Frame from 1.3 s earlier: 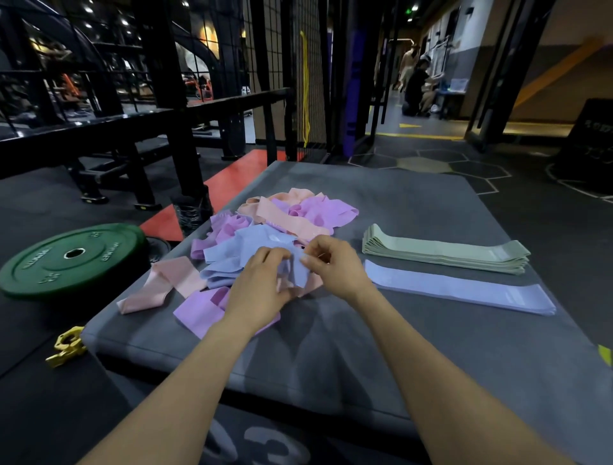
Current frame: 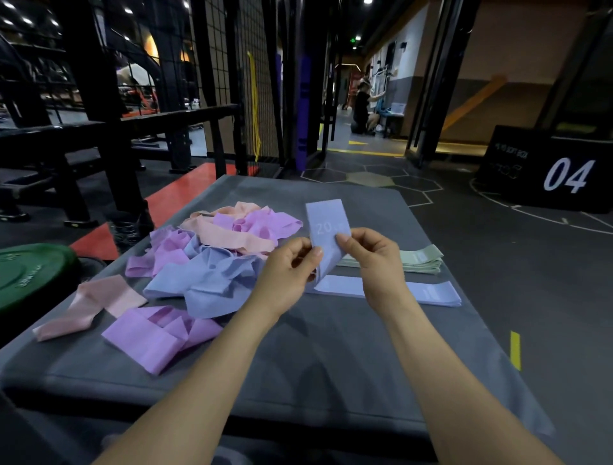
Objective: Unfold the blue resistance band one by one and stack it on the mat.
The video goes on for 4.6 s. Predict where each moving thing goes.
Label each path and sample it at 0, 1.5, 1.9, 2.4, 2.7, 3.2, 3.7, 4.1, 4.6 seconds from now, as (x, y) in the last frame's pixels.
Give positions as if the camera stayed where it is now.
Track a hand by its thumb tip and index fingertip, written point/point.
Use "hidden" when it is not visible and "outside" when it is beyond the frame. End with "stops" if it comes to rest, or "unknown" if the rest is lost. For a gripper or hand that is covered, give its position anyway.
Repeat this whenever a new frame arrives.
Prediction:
blue resistance band: (327, 235) (356, 323) (367, 323) (377, 286) (379, 280) (380, 287) (376, 287) (375, 286) (352, 284)
left hand: (320, 247)/(326, 250) (286, 308)/(291, 301) (284, 304)/(283, 298) (300, 269)/(294, 264) (312, 261)/(306, 257) (315, 267)/(307, 263) (311, 272)/(303, 267) (314, 277)/(308, 259) (305, 286)/(304, 274)
right hand: (336, 238)/(336, 239) (425, 335)/(426, 339) (457, 344)/(469, 349) (462, 292)/(469, 294) (462, 281)/(465, 280) (458, 287)/(459, 286) (453, 287)/(457, 286) (360, 288)/(363, 262) (346, 294)/(347, 269)

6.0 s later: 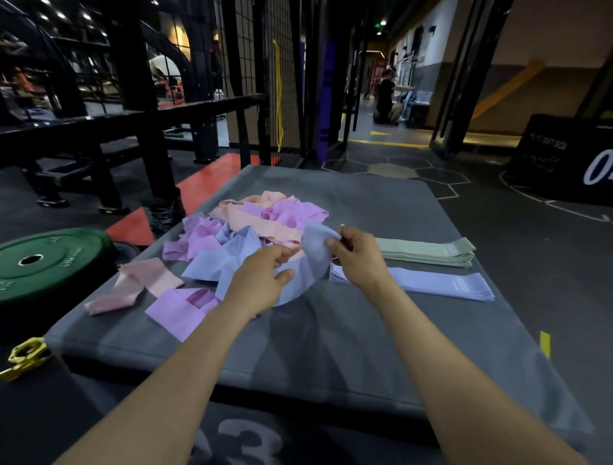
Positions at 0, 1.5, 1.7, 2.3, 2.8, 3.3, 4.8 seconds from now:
blue resistance band: (308, 261) (348, 286) (331, 286) (318, 282) (318, 273) (325, 298) (344, 301)
left hand: (290, 267)/(292, 248) (349, 242)/(355, 245) (331, 228)/(341, 232) (286, 218)/(304, 217) (267, 224)/(276, 221) (261, 257)/(262, 264) (297, 271)/(291, 268)
right hand: (333, 242)/(331, 251) (361, 240)/(361, 249) (345, 271)/(345, 260) (353, 313)/(354, 316) (366, 273)/(366, 279) (398, 292)/(395, 282) (395, 297)/(408, 300)

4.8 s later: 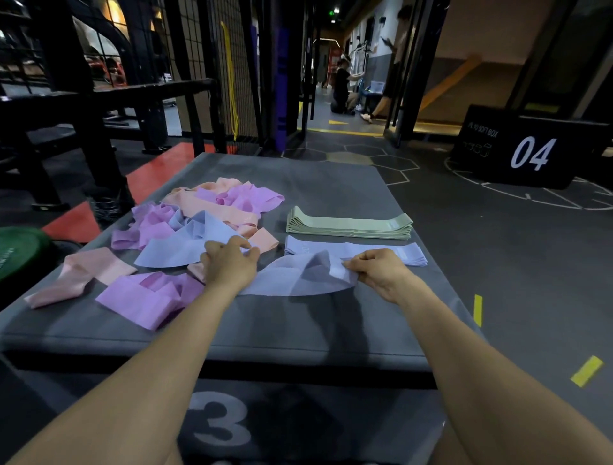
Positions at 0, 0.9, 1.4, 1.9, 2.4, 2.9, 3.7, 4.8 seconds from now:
blue resistance band: (297, 274) (344, 244) (364, 218) (356, 234) (359, 243) (356, 246) (341, 243) (362, 250)
left hand: (251, 249)/(245, 247) (344, 195)/(342, 195) (312, 140)/(314, 141) (278, 203)/(278, 202) (291, 227)/(288, 229) (288, 241)/(286, 237) (283, 240)/(291, 234) (223, 245)/(227, 231)
right hand: (341, 266)/(352, 267) (341, 209)/(340, 224) (364, 282)/(375, 279) (408, 264)/(407, 263) (420, 240)/(420, 241) (418, 247)/(418, 247) (332, 262)/(335, 234) (258, 242)/(261, 233)

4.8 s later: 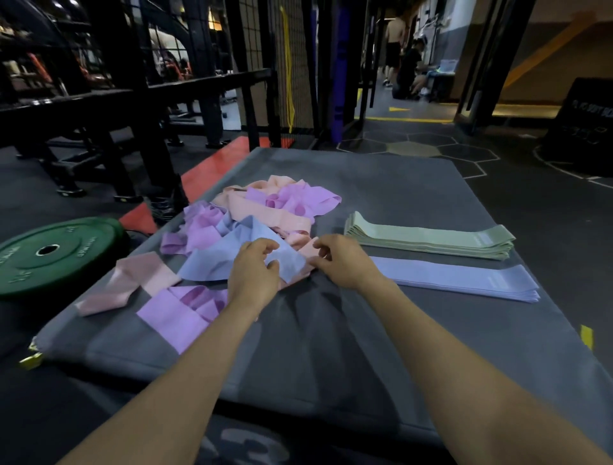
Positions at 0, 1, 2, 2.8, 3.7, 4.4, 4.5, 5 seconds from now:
blue resistance band: (283, 257) (302, 226) (417, 293) (369, 270) (423, 262) (420, 273) (419, 273) (407, 271)
left hand: (270, 259)/(275, 243) (286, 239)/(290, 214) (414, 223)/(419, 221) (302, 217)/(302, 205) (348, 240)/(344, 239) (347, 261)/(344, 250) (346, 260)/(341, 248) (339, 261)/(347, 246)
right hand: (310, 257)/(314, 245) (322, 225)/(314, 222) (423, 211)/(442, 206) (423, 319)/(427, 319) (537, 262)/(537, 261) (528, 275)/(527, 269) (524, 271)/(531, 261) (422, 287)/(423, 254)

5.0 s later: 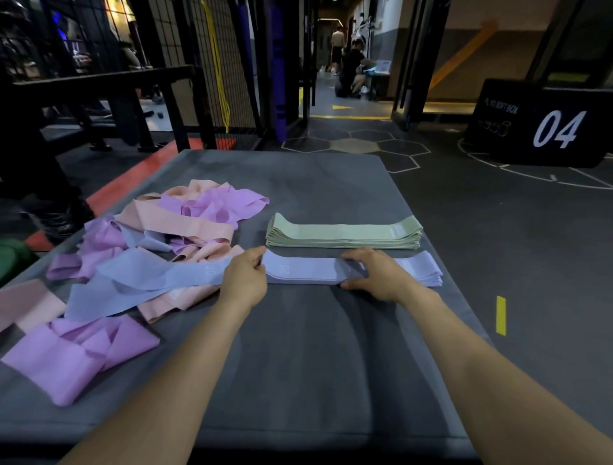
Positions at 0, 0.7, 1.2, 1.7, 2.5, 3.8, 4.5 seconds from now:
blue resistance band: (330, 268) (355, 269) stops
blue resistance band: (139, 278) (139, 278) (159, 276) (172, 269) (120, 218) (255, 336) (215, 369)
left hand: (257, 266)/(267, 250) (222, 266)/(226, 246) (112, 300)/(125, 273) (139, 293)/(148, 270) (85, 164)/(102, 131) (233, 197)/(234, 194) (181, 160)/(171, 154)
right hand: (340, 283)/(341, 251) (277, 263)/(274, 248) (225, 265)/(225, 263) (232, 262)/(228, 257) (127, 121)/(108, 111) (291, 146)/(295, 155) (225, 270)/(246, 261)

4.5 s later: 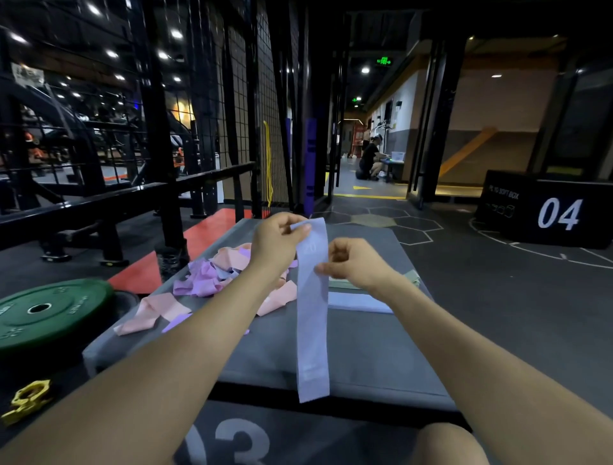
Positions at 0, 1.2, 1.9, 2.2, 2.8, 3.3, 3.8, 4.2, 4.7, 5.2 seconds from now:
blue resistance band: (312, 307) (347, 298) (365, 298) (366, 300) (360, 301) (360, 302) (375, 303) stops
blue resistance band: (228, 276) (228, 276) (228, 276) (228, 276) (228, 276) (228, 276) (228, 276) (228, 276) (228, 275) (238, 256)
left hand: (306, 226)/(309, 224) (284, 279)/(288, 272) (308, 288)/(309, 285) (310, 292)/(310, 288) (320, 302)/(318, 282) (317, 304)/(315, 283) (271, 290)/(274, 277) (208, 289)/(210, 279) (205, 289)/(209, 281) (232, 268)/(226, 250)
right hand: (315, 270)/(325, 266) (404, 321)/(417, 319) (426, 295)/(426, 293) (427, 299)/(428, 297) (375, 313)/(376, 287) (375, 314)/(376, 291) (313, 290)/(313, 280) (252, 283)/(252, 278) (241, 272)/(238, 274) (242, 240)/(240, 242)

